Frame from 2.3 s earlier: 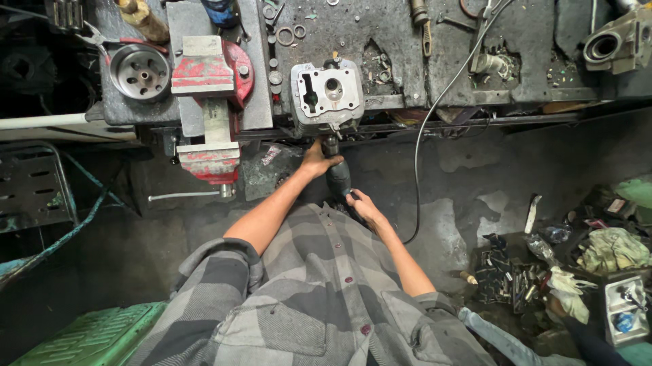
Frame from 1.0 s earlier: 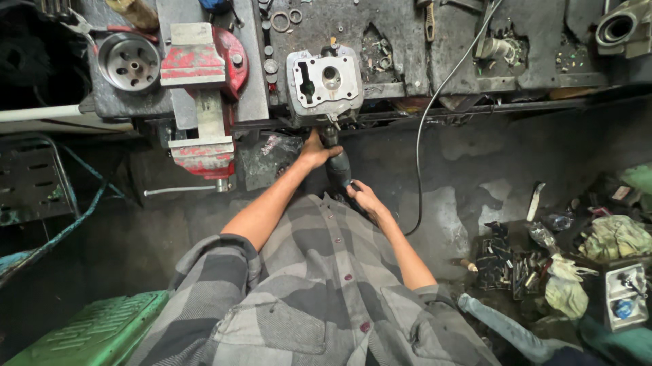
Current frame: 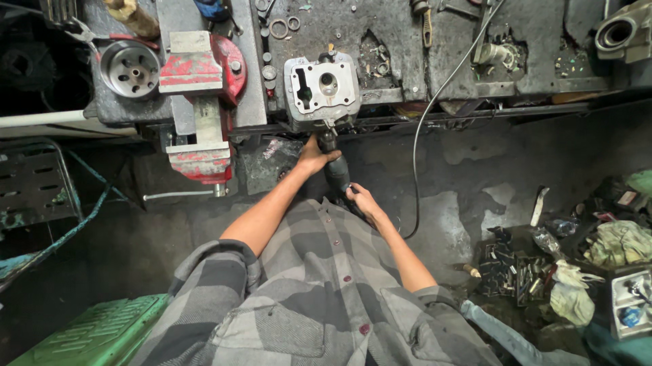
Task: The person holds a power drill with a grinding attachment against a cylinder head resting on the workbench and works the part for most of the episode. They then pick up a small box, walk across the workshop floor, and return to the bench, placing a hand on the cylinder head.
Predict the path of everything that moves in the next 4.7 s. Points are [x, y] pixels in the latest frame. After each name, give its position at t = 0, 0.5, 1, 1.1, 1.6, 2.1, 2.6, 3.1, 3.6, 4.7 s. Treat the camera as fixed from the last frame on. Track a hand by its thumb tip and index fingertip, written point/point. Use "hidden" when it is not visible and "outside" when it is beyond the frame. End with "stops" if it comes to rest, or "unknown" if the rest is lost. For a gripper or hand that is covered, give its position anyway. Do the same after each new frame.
left hand: [341, 153]/[324, 131] [344, 156]/[332, 151] [342, 153]/[332, 148] [341, 153]/[331, 149] [338, 154]/[327, 148] [337, 152]/[326, 147] [340, 151]/[332, 145] stops
right hand: [346, 189]/[346, 182] [353, 175]/[336, 196] [343, 179]/[332, 198] [337, 182]/[329, 192] [338, 191]/[336, 191] [339, 190]/[337, 188] stops

